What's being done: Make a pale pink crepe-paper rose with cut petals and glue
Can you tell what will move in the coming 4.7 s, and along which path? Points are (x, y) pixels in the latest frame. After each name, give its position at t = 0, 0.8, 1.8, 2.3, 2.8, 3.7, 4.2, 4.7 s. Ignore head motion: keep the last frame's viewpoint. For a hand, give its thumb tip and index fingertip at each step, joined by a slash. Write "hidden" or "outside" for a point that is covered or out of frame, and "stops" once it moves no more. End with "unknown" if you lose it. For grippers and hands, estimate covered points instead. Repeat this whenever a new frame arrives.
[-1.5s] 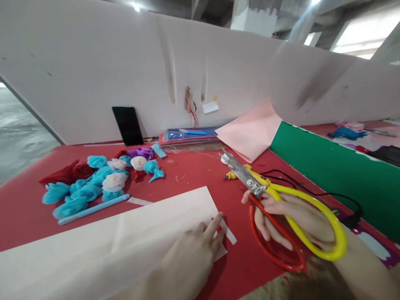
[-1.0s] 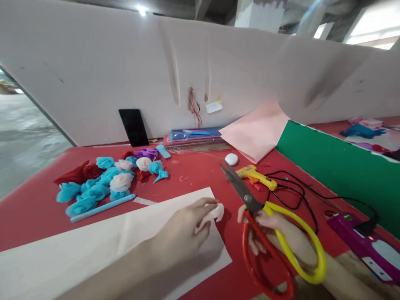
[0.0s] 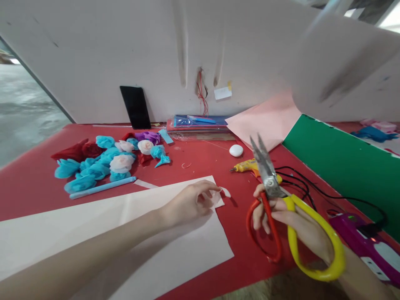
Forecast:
red and yellow handled scissors: (274, 190) (269, 207) (257, 201) (256, 200) (256, 201) (258, 201) (272, 202) (258, 212)
large pale pink crepe-paper sheet: (122, 246) (127, 236) (129, 231) (127, 235) (126, 237) (124, 240) (123, 241) (111, 244)
narrow pale pink paper strip: (223, 192) (217, 187) (218, 189) (217, 189) (217, 188) (216, 188) (214, 187) (207, 190)
left hand: (207, 209)/(221, 193) (207, 209)/(219, 192) (203, 207)/(218, 193) (203, 206)/(216, 192) (204, 206)/(216, 190) (204, 206)/(216, 188) (208, 209)/(217, 186) (199, 228)/(210, 192)
right hand: (263, 209)/(250, 197) (279, 210)/(256, 205) (266, 203)/(247, 203) (264, 202)/(246, 199) (260, 205)/(246, 199) (264, 204)/(249, 200) (277, 206)/(267, 196) (267, 217)/(258, 205)

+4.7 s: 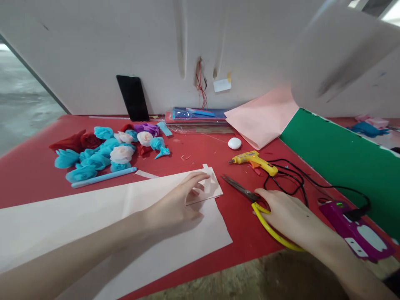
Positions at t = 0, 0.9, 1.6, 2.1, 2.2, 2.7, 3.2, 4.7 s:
red and yellow handled scissors: (255, 200) (240, 202) (240, 202) (240, 202) (240, 202) (241, 202) (250, 204) (101, 195)
narrow pale pink paper strip: (207, 179) (188, 200) (184, 192) (168, 203) (168, 204) (173, 194) (164, 184) (111, 153)
left hand: (199, 213)/(210, 181) (175, 204)/(183, 205) (178, 193)/(188, 189) (177, 190)/(177, 207) (177, 190)/(178, 206) (178, 189)/(176, 205) (167, 178)/(168, 189) (118, 150)/(112, 162)
right hand: (263, 204)/(255, 194) (197, 172)/(191, 179) (187, 186)/(181, 193) unknown

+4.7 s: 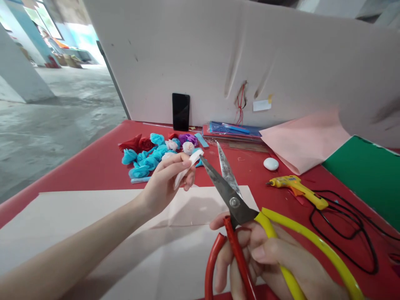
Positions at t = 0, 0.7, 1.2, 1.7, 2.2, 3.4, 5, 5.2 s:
red and yellow handled scissors: (242, 214) (243, 214) (271, 201) (297, 231) stops
large pale pink crepe-paper sheet: (150, 242) (150, 242) (150, 242) (150, 242) (145, 238) (151, 229) (153, 254) (155, 240)
narrow pale pink paper strip: (189, 164) (199, 175) (197, 172) (193, 164) (194, 184) (194, 180) hidden (203, 189)
narrow pale pink paper strip: (187, 182) (187, 182) (187, 182) (187, 182) (197, 186) hidden hidden (206, 192)
left hand: (193, 162)/(191, 173) (201, 175)/(195, 186) (200, 172)/(194, 181) (193, 169)/(192, 175) (192, 184)/(193, 190) (198, 193)/(185, 189) unknown
right hand: (250, 252)/(219, 231) (238, 220)/(215, 231) (261, 205)/(276, 237) (296, 232)/(290, 217) (221, 206)/(216, 188) (230, 185)/(227, 187) (243, 287)/(225, 271) (241, 259)/(223, 246)

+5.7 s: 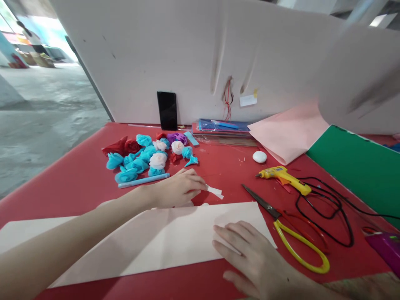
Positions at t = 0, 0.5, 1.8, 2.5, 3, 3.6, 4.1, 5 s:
narrow pale pink paper strip: (214, 191) (227, 197) (216, 189) stops
narrow pale pink paper strip: (218, 196) (232, 200) hidden (223, 184) stops
thin floral wire: hidden hidden hidden hidden hidden (215, 180) (209, 185) (228, 181)
left hand: (201, 190)/(210, 194) (206, 192)/(223, 198) (203, 175)/(203, 166) (179, 179)/(180, 187) (180, 176)/(179, 187) (198, 212)/(204, 204) (199, 217)/(206, 220) (200, 196)/(201, 198)
right hand: (227, 256)/(215, 241) (239, 210)/(238, 211) (224, 207)/(224, 221) (198, 185)/(199, 181) (216, 174)/(211, 179) (226, 191)/(215, 194) (221, 200)/(209, 203) (227, 186)/(218, 189)

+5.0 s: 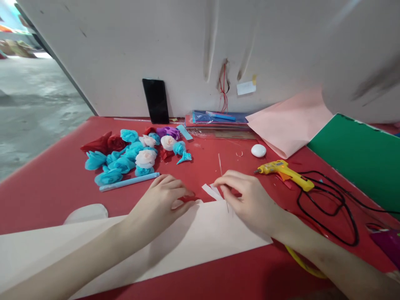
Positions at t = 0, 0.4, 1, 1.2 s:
thin floral wire: (223, 182) (214, 205) (217, 204) (218, 200)
small pale pink paper petal: (198, 202) (198, 203) (196, 199) (195, 182)
left hand: (191, 198)/(193, 200) (190, 203)/(192, 210) (193, 194)/(192, 200) (192, 174)/(191, 185)
right hand: (221, 188)/(212, 190) (214, 208)/(204, 213) (215, 202)/(204, 206) (219, 204)/(209, 209)

